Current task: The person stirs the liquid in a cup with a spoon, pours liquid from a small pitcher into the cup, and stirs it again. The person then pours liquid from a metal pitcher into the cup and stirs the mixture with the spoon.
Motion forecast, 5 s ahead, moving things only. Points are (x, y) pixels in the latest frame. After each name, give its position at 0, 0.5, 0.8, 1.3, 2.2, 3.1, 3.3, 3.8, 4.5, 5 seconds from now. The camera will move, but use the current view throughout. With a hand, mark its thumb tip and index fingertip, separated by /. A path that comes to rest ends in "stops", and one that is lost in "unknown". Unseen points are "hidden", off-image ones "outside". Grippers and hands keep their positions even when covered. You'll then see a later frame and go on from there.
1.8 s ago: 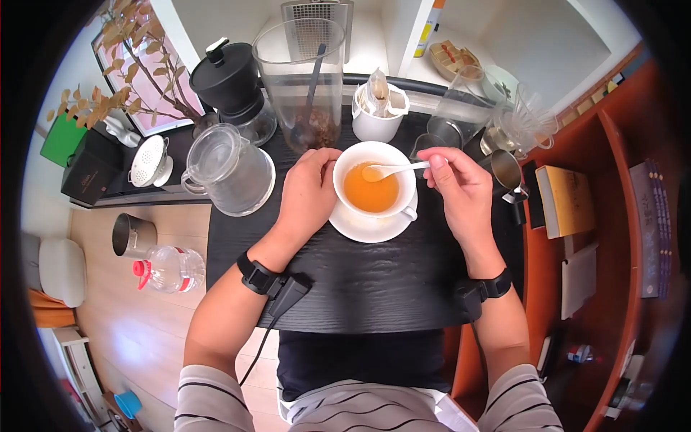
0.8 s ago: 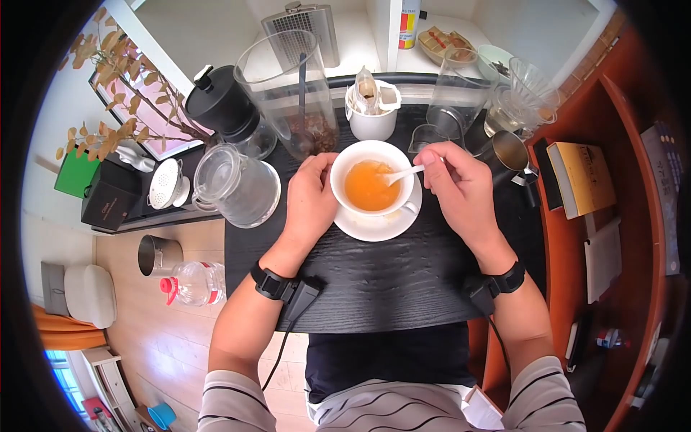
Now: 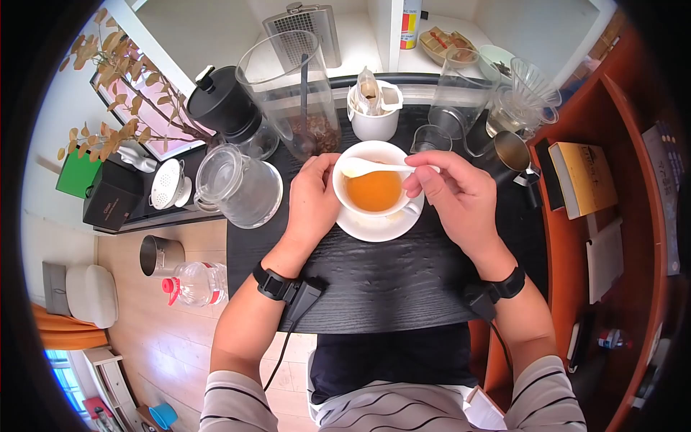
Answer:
white ceramic spoon: (380, 167) (399, 183) (385, 172) (414, 163) (385, 160) (394, 177) (388, 183) (397, 185) (394, 184) (423, 171)
right hand: (417, 169)/(408, 159) (424, 156)/(416, 161) (428, 149)/(413, 156) (444, 150)/(435, 140) (435, 148)/(416, 147) (425, 155)/(411, 156) (429, 150)/(412, 156) (447, 150)/(426, 155) (428, 154)/(413, 160) (468, 129)/(448, 139)

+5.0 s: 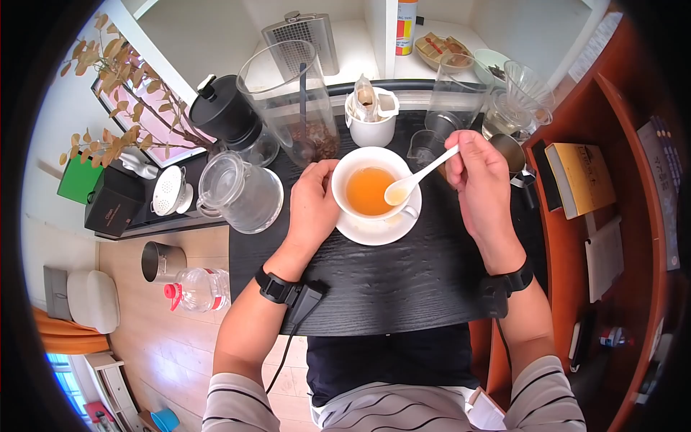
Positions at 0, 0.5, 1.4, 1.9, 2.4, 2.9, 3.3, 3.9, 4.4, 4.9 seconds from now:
white ceramic spoon: (419, 175) (414, 161) (384, 183) (376, 167) (394, 184) (384, 179) (388, 163) (403, 164) (395, 179) (403, 189)
right hand: (462, 133)/(443, 144) (447, 158)/(439, 152) (430, 154)/(412, 161) (417, 172)/(406, 163) (422, 162)/(411, 163) (429, 155)/(412, 155) (437, 148)/(419, 147) (442, 146)/(426, 145) (418, 168)/(409, 166) (412, 192)/(415, 183)

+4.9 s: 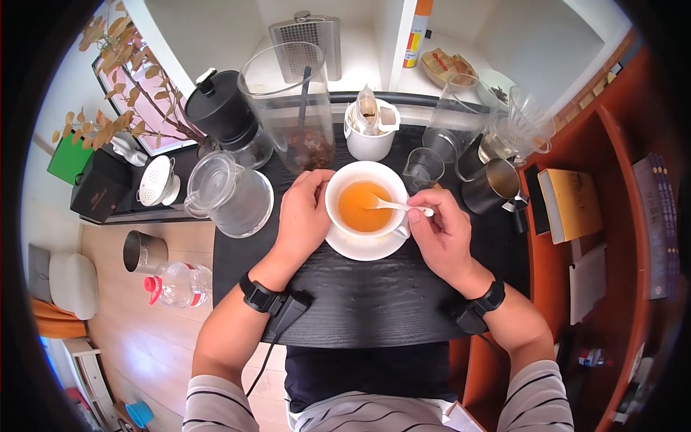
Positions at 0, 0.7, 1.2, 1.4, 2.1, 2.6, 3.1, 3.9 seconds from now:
left hand: (332, 184)/(336, 177) (336, 193)/(334, 184) (338, 193)/(336, 184) (339, 194)/(339, 182) (340, 194)/(335, 187) (343, 196)/(344, 179) stops
right hand: (406, 211)/(409, 201) (404, 215)/(413, 203) (407, 215)/(413, 202) (406, 215)/(413, 202) (415, 208)/(428, 210) (417, 206)/(425, 216) (414, 213)/(421, 220) (449, 180)/(446, 191)

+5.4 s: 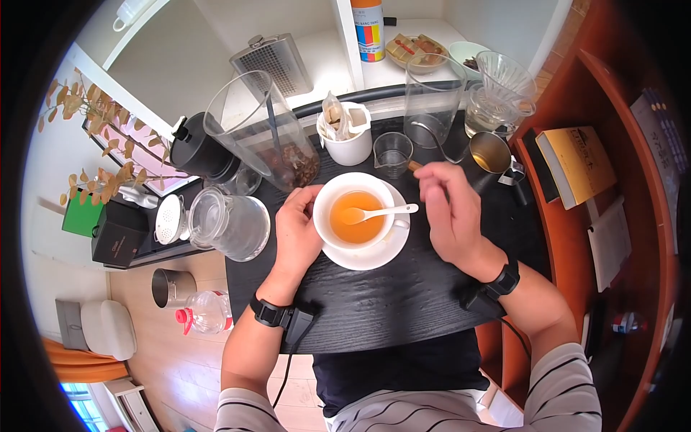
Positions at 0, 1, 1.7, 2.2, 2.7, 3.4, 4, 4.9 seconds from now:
white ceramic spoon: (382, 212) (366, 206) (382, 190) (370, 214) (372, 188) (379, 200) (379, 210) (372, 217)
right hand: (426, 187)/(423, 175) (410, 186)/(399, 187) (418, 180)/(415, 175) (405, 189)/(398, 188) (421, 171)/(411, 169) (403, 191)/(399, 182) (417, 173)/(400, 183) (406, 182)/(392, 192)

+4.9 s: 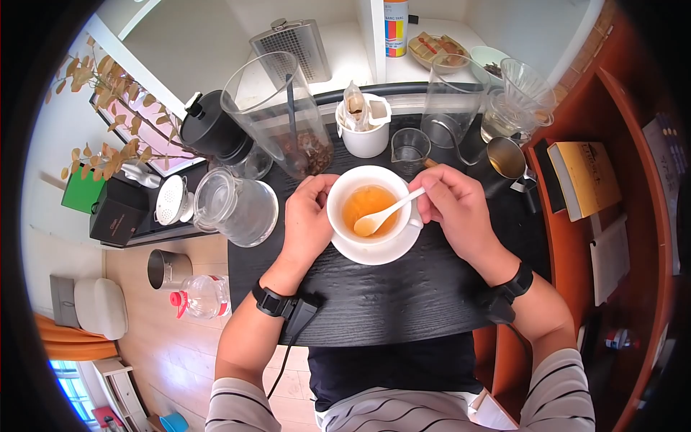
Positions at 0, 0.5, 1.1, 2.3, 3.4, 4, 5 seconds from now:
white ceramic spoon: (388, 211) (378, 198) (385, 190) (428, 165) (390, 211) (402, 161) (397, 206)
right hand: (424, 179)/(409, 187) (422, 189)/(405, 182) (422, 189)/(409, 178) (484, 141)/(464, 145) (427, 174)/(414, 182) (458, 157)/(441, 151) (439, 167)/(425, 174)

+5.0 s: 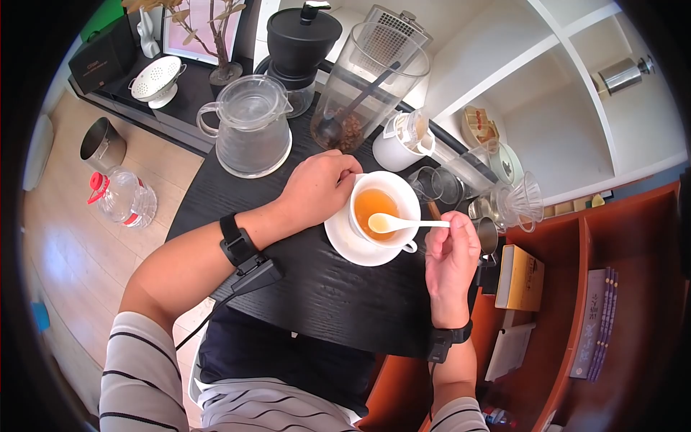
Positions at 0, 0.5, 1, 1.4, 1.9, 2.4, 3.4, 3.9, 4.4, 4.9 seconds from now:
white ceramic spoon: (407, 224) (406, 207) (410, 215) (394, 220) (416, 208) (419, 200) (405, 208) (411, 201) (402, 217) (408, 221)
right hand: (460, 216)/(445, 214) (444, 232)/(436, 214) (456, 231)/(447, 216) (437, 218)/(425, 211) (468, 217)/(454, 209) (466, 217)/(454, 207) (456, 216)/(443, 208) (458, 217)/(447, 205) (440, 218)/(429, 211) (461, 216)/(444, 212)

